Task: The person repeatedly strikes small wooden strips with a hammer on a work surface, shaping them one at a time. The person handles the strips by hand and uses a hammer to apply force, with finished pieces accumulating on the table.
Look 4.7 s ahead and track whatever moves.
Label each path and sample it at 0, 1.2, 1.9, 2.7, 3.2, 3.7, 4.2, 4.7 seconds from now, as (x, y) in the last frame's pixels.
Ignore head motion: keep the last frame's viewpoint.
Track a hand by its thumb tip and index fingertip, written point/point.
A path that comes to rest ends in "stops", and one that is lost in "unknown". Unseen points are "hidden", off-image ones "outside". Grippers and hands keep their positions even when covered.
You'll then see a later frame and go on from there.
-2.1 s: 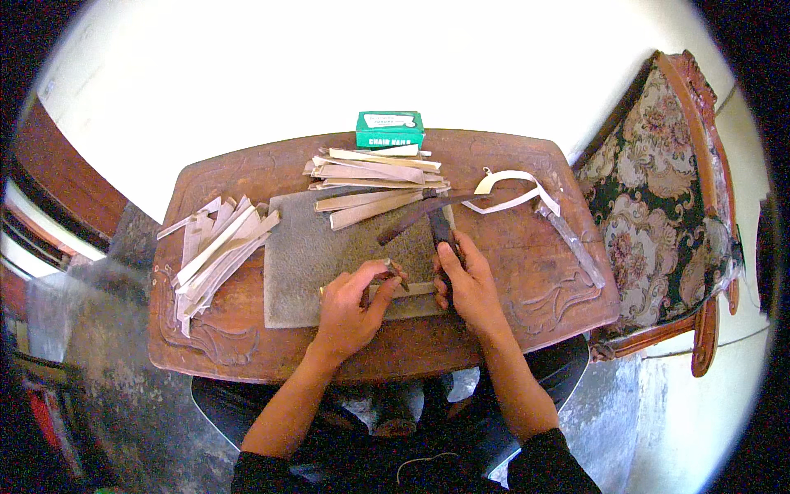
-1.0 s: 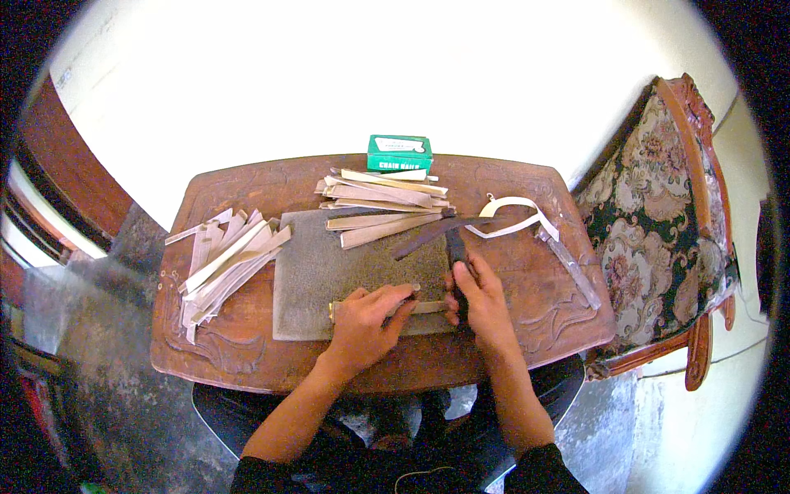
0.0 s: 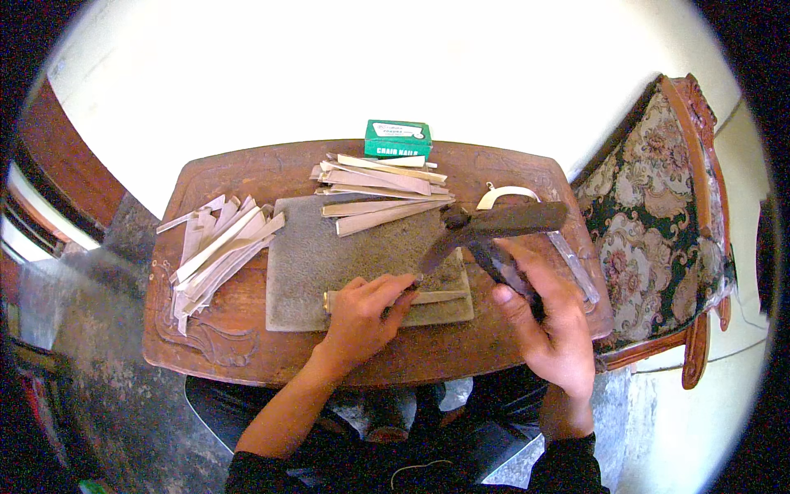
dark-handled hammer: (486, 248) (476, 262) (462, 226) (440, 227) (438, 226) (481, 220) (496, 246) (493, 251)
right hand: (498, 293)/(501, 243) (485, 299)/(489, 258) (463, 247)/(456, 237) (440, 246)/(436, 240) (440, 247)/(434, 240) (480, 252)/(478, 230) (504, 289)/(509, 242) (501, 293)/(505, 247)

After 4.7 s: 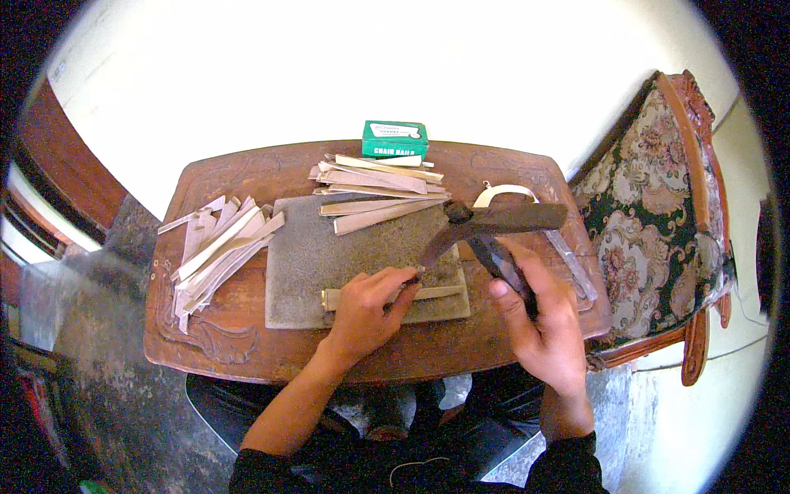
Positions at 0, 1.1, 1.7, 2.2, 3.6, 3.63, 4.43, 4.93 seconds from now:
dark-handled hammer: (486, 247) (465, 224) (450, 231) (450, 231) (489, 243) (487, 247) (504, 234) (496, 244)
right hand: (494, 288)/(498, 243) (461, 247)/(457, 237) (450, 247)/(443, 244) (449, 246)/(443, 247) (506, 285)/(508, 231) stops

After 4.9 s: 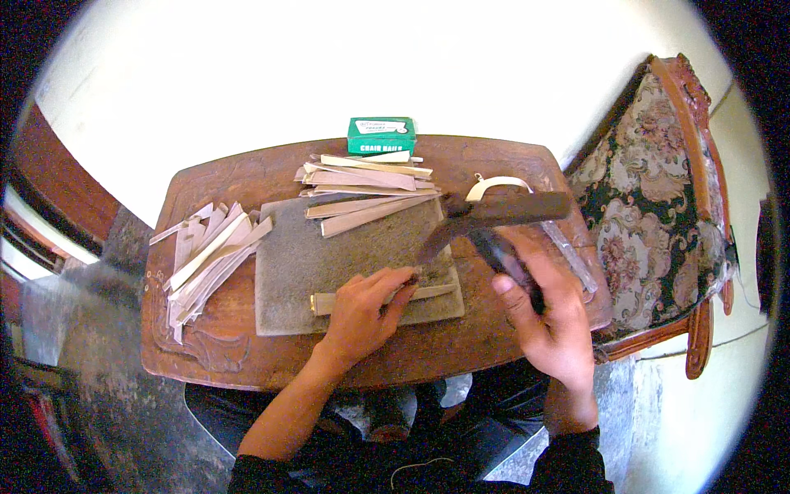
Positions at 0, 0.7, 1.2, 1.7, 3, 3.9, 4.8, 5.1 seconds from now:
dark-handled hammer: (486, 242) (446, 214) (442, 215) (440, 216) (490, 245) (479, 247) (422, 224) (407, 237)
thin metal punch: (415, 275) (404, 272) (408, 278) (410, 275) (423, 276) (422, 277) (377, 265) (345, 265)
left hand: (411, 293)/(410, 274) (404, 282)/(402, 270) (407, 285)/(406, 277) (411, 286)/(410, 273) (419, 287)/(420, 270) (421, 288)/(421, 272) (379, 276)/(380, 265) (338, 275)/(341, 261)
right hand: (496, 282)/(496, 232) (444, 226)/(436, 222) (438, 229)/(431, 223) (436, 231)/(431, 223) (506, 282)/(506, 231) (504, 281)/(503, 230) (438, 248)/(440, 218) (428, 259)/(430, 231)

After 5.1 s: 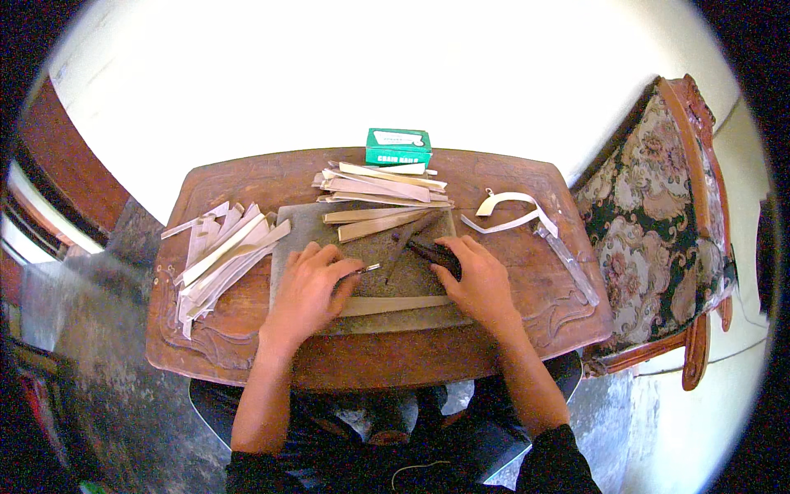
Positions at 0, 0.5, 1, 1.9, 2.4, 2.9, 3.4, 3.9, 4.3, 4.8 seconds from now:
thin metal punch: (360, 270) (358, 278) (344, 276) stops
tapered tan strip: (380, 305) (378, 306) (373, 304) (222, 251) stops
tapered tan strip: (380, 225) (380, 225) (380, 225) (380, 225) (384, 223) (388, 222) (378, 226) (371, 196) (388, 263) (382, 313)
left hand: (352, 280)/(356, 266) (352, 299)/(352, 282) (347, 318)/(346, 294) (206, 287)/(202, 271) (260, 264)/(260, 254) (368, 227)/(370, 213) (367, 231)/(366, 217) (357, 214)/(355, 208) (392, 311)/(391, 303) (336, 303)/(337, 293)
right hand: (439, 268)/(442, 242) (432, 304)/(426, 285) (432, 304)/(415, 290) (264, 246)/(253, 240) (339, 241)/(341, 235) (417, 211)/(420, 201) (403, 223)/(401, 216) (406, 194)/(413, 180) (381, 282)/(388, 262) (420, 323)/(409, 305)

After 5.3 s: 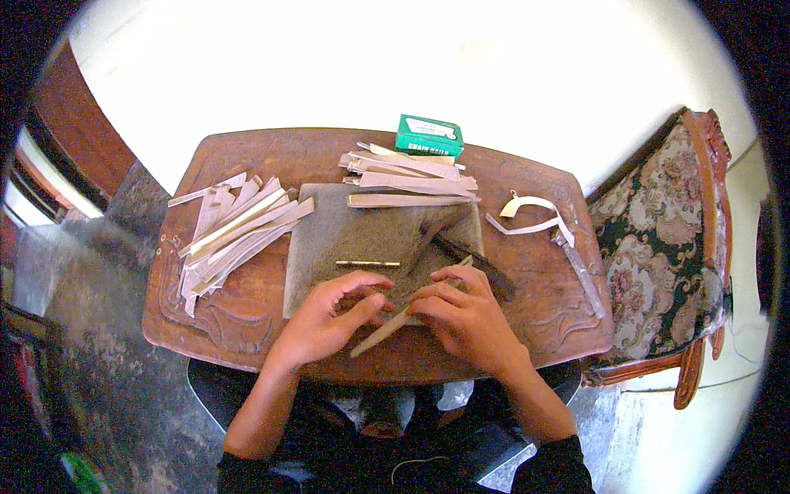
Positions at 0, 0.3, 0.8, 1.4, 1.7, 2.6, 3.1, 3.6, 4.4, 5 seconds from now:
thin metal punch: (368, 263) (368, 263) (368, 263) (368, 263) (368, 263) (368, 263) (376, 256) (352, 256) (355, 260) (366, 264)
tapered tan strip: (406, 314) (404, 287) (394, 295) (407, 288) stops
left hand: (384, 306)/(390, 285) (396, 324)/(399, 280) (373, 283)/(375, 272) (370, 292)/(369, 265) (362, 301)/(368, 274) (356, 297)/(363, 282) (356, 266)/(358, 253) (358, 275)/(350, 265) (360, 280)/(351, 275) (366, 281)/(360, 273)
right hand: (432, 317)/(418, 307) (427, 311)/(426, 285) (432, 324)/(426, 297) (436, 313)/(433, 294) (442, 317)/(433, 298) (407, 310)/(395, 294) stops

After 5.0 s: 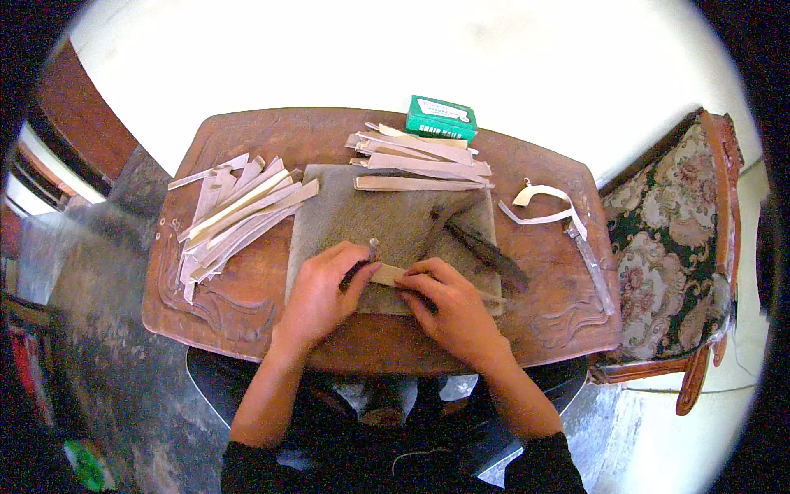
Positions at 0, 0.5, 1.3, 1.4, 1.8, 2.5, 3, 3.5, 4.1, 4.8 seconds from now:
dark-handled hammer: (467, 237) (465, 233) (454, 228) (443, 226) (434, 222) (420, 237) (444, 197) (419, 211) (417, 207) (453, 224)
thin metal punch: (373, 251) (363, 255) (361, 258) (359, 256) (359, 254) (358, 260) (349, 246) (347, 244) (365, 244) (368, 253)
tapered tan strip: (420, 284) (399, 286) (399, 286) (399, 286) (399, 286) (399, 286) (399, 286) (393, 277) (399, 277) (417, 280)
right hand: (414, 296)/(405, 280) (477, 254)/(489, 234) (471, 280)/(477, 222) (465, 281)/(470, 218) (453, 288)/(456, 211) (444, 285)/(445, 217) (416, 256)/(430, 228) (399, 273)/(414, 241) (399, 256)/(414, 236) (463, 269)/(467, 225)

